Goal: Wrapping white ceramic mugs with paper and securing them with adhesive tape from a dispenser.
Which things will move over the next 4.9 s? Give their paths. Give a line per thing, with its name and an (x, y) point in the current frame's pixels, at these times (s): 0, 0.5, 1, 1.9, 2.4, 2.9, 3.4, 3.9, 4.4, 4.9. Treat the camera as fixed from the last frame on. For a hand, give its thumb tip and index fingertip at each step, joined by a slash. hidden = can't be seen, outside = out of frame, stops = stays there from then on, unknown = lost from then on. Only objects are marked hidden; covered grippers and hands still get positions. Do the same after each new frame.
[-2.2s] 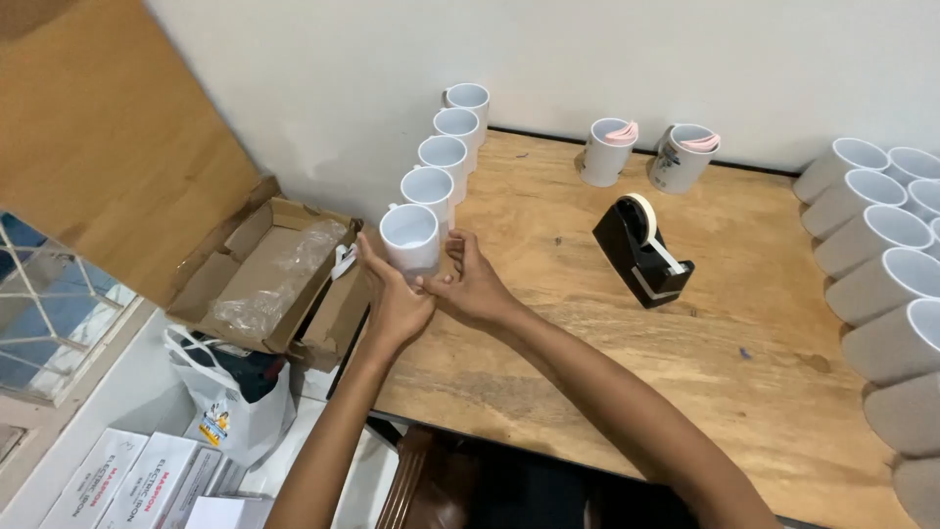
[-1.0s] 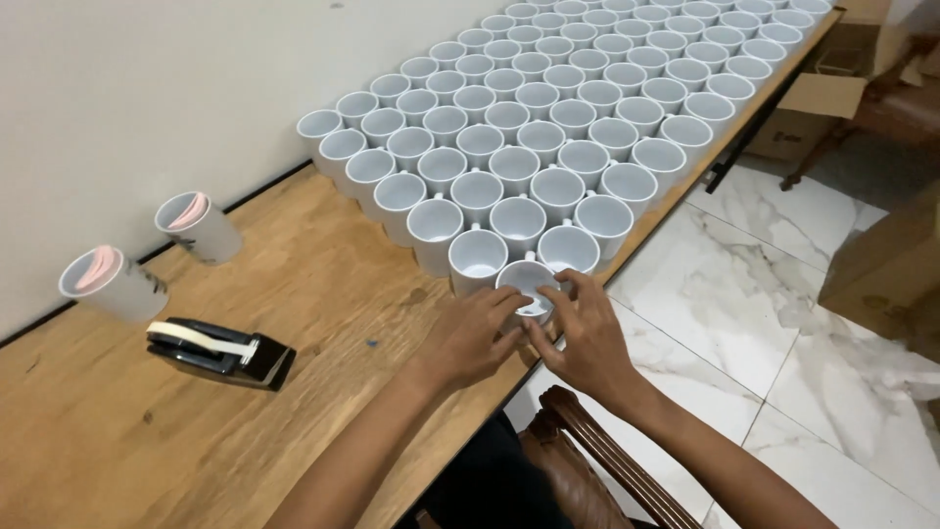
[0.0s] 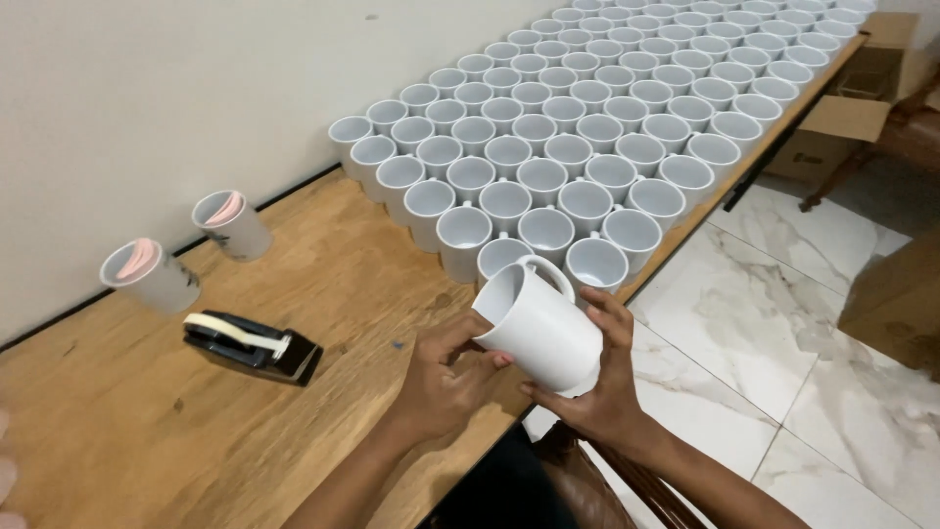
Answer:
white ceramic mug: (539, 326) (359, 412) (344, 445) (355, 431) (339, 436) (334, 435) (326, 441) (328, 448) (329, 451) (341, 423)
pink paper sheet: hidden hidden (124, 265) (232, 422) (279, 473) (276, 474) (261, 490) (265, 494) (267, 494) (278, 443)
left hand: (510, 352)/(501, 355) (240, 451)/(319, 416) (232, 462)/(266, 475) (241, 449)/(268, 481) (195, 472)/(275, 432) (245, 459)/(282, 461) (207, 519)/(244, 460) (206, 515)/(260, 470) (209, 504)/(251, 468) (236, 494)/(196, 460)
right hand: (524, 392)/(586, 309) (352, 484)/(320, 402) (170, 243)/(119, 257) (202, 404)/(190, 410) (261, 474)/(226, 444) (269, 487)/(246, 469) (308, 489)/(280, 453) (324, 502)/(285, 459) (325, 508)/(283, 451) (320, 456)/(302, 396)

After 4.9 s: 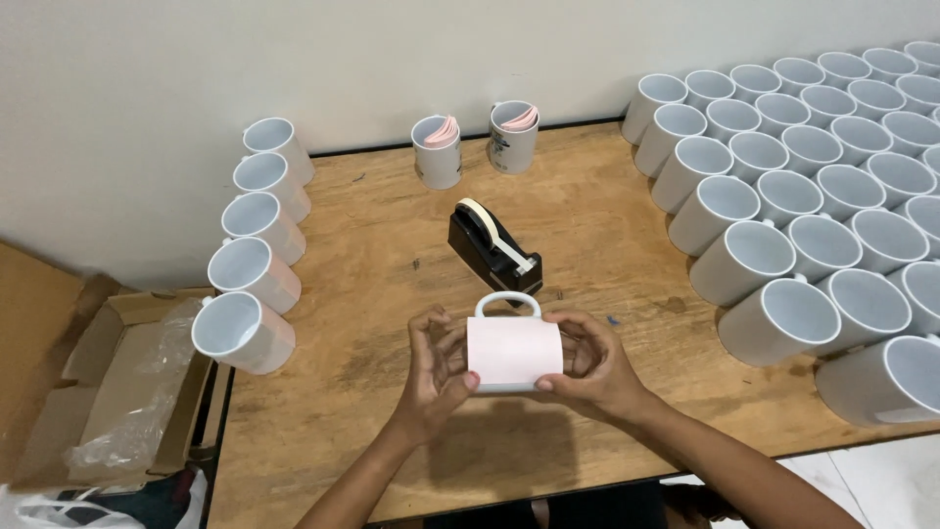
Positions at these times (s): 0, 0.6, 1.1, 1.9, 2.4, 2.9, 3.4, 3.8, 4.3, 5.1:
white ceramic mug: (514, 354) (517, 352) (516, 355) (511, 357) (507, 356) (499, 348) (501, 346) stops
pink paper sheet: (514, 351) (518, 344) (516, 346) (510, 347) (505, 346) (499, 341) (501, 340) (501, 338) stops
strip of adhesive tape: hidden hidden hidden hidden hidden hidden (520, 249) (532, 274) (533, 273) (523, 352)
left hand: (476, 372)/(450, 324) (486, 365)/(485, 318) (484, 371)/(484, 320) (482, 369)/(476, 321) (482, 372)/(472, 322) (476, 362)/(461, 313) (483, 370)/(466, 318) (484, 368)/(466, 318) stops
right hand: (539, 383)/(543, 323) (544, 368)/(542, 318) (544, 374)/(541, 321) (535, 371)/(534, 312) (528, 368)/(527, 309) (536, 261)/(529, 256) (520, 244)/(517, 257) (547, 279)/(550, 253) (547, 282)/(546, 264) (532, 357)/(562, 345)

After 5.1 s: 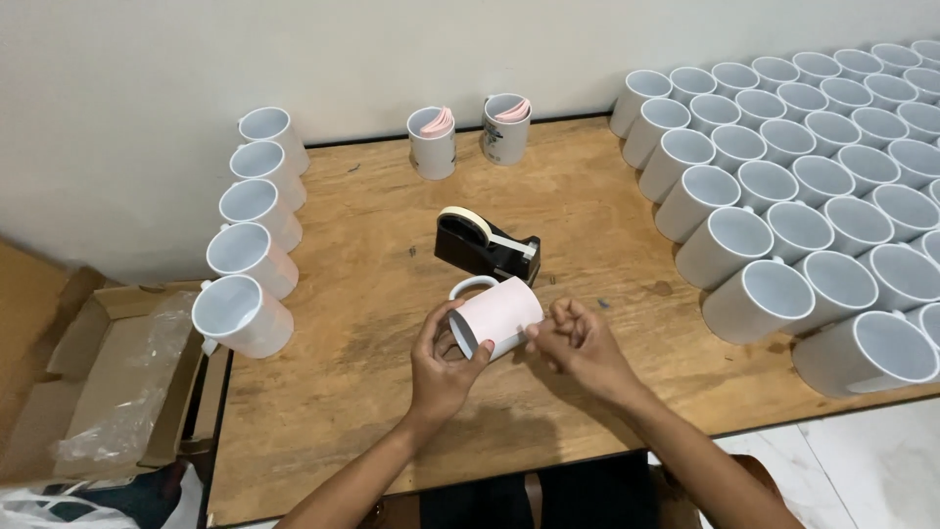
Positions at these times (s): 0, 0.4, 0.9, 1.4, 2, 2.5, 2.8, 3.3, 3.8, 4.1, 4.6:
white ceramic mug: (496, 320) (495, 318) (496, 321) (514, 334) (506, 325) (508, 325) (508, 324) (506, 324) (520, 338) (525, 354) (514, 330)
pink paper sheet: (499, 312) (498, 312) (499, 315) (514, 328) (506, 319) (508, 321) (508, 320) (506, 322) (520, 335) (525, 359) (513, 339)
strip of adhesive tape: (523, 329) (510, 339) (510, 348) (518, 350) hidden hidden hidden hidden hidden hidden hidden
left hand: (490, 345)/(460, 302) (495, 346)/(463, 301) (485, 340)/(457, 300) (492, 344)/(474, 306) (481, 343)/(461, 309) (491, 356)/(465, 313) (490, 360)/(463, 315) (488, 359)/(461, 314) (499, 368)/(481, 316) (494, 373)/(487, 332) (483, 297)/(493, 282)
right hand: (532, 335)/(560, 322) (508, 335)/(539, 331) (522, 357)/(548, 350) (513, 353)/(550, 291) (516, 338)/(546, 299) (525, 344)/(553, 307) (518, 349)/(551, 300) (509, 351)/(550, 300) (558, 292)/(517, 310) (556, 321)/(534, 325) (549, 313)/(539, 308)

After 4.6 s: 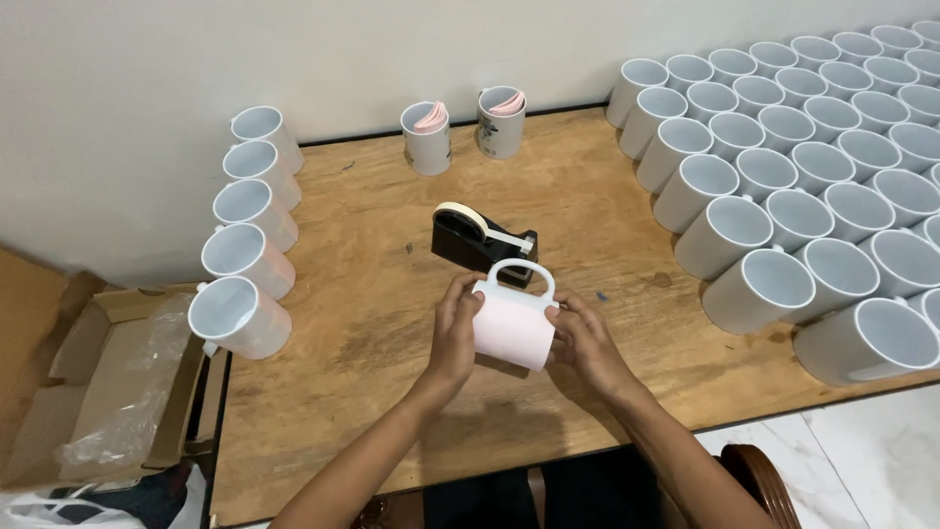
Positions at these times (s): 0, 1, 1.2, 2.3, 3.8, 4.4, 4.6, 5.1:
white ceramic mug: (513, 325) (472, 359) (473, 359) (479, 363) stops
pink paper sheet: (511, 334) (455, 365) (456, 365) (469, 368) stops
strip of adhesive tape: hidden (520, 220) (533, 242) (491, 346) (490, 354) hidden hidden hidden
left hand: (480, 292)/(491, 277) (468, 326)/(498, 314) (467, 326)/(496, 314) (493, 317)/(516, 314) (491, 317)/(509, 318) stops
right hand: (547, 308)/(537, 302) (536, 228)/(530, 228) (546, 246)/(548, 227) (485, 350)/(508, 331) (478, 347)/(506, 321) (498, 342)/(508, 322) (506, 358)/(514, 323) (503, 347)/(511, 321)

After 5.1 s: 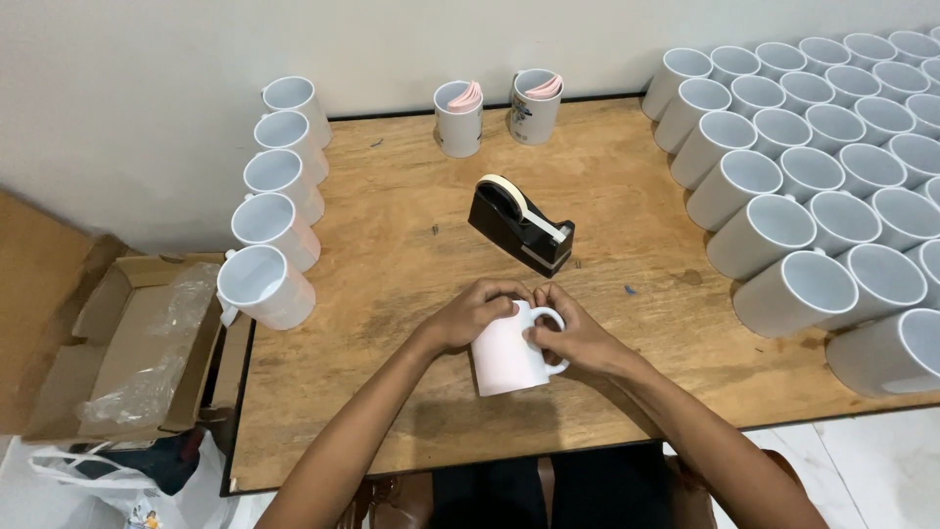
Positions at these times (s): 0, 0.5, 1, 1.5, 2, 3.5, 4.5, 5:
white ceramic mug: (508, 350) (505, 338) (523, 290) (501, 308) (502, 309) (505, 317) (491, 295) (503, 287)
pink paper sheet: hidden hidden hidden hidden (538, 96) (516, 305) (497, 272) (505, 262)
left hand: (520, 311)/(539, 312) (497, 303)/(520, 284) (451, 266)/(497, 232) (475, 280)/(488, 263) (475, 285)/(491, 268) (474, 276)/(501, 251) (467, 258)/(479, 266) (478, 256)/(481, 254)
right hand: (528, 336)/(536, 311) (531, 320)/(526, 297) (536, 342)/(538, 258) (540, 92)/(527, 81) (553, 89)/(548, 100) (505, 280)/(506, 275) (509, 273)/(507, 270) (527, 259)/(524, 256)

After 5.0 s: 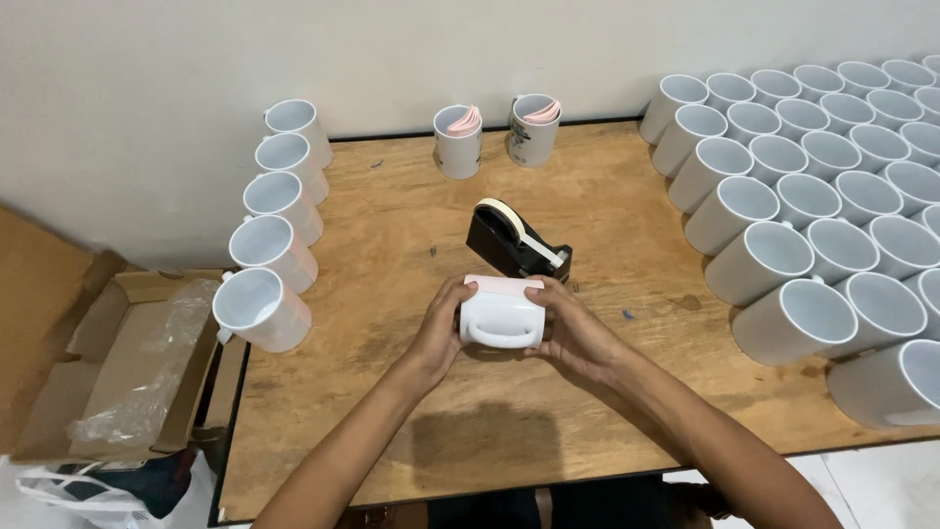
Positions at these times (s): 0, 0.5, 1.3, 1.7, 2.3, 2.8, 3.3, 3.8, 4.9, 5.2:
pink paper sheet: (504, 287) (503, 291) (512, 290) (513, 290) (512, 292) (510, 294) (502, 289) (509, 299) (515, 299) (519, 304)
strip of adhesive tape: hidden hidden hidden hidden hidden hidden hidden (546, 244) (542, 320) (529, 329)
left hand: (476, 281)/(480, 277) (480, 290)/(483, 290) (483, 304)/(482, 264) (486, 305)/(483, 258) (486, 310)/(481, 265) (486, 312)/(478, 268) (481, 303)/(471, 267) (490, 313)/(478, 275) (506, 323)/(476, 288) (513, 332)/(480, 292)
right hand: (526, 285)/(523, 280) (525, 287)/(518, 283) (544, 308)/(538, 264) (545, 308)/(539, 264) (545, 311)/(538, 269) (544, 313)/(535, 270) (584, 246)/(577, 238) (553, 243)/(546, 249) (556, 318)/(579, 312) (532, 321)/(559, 326)

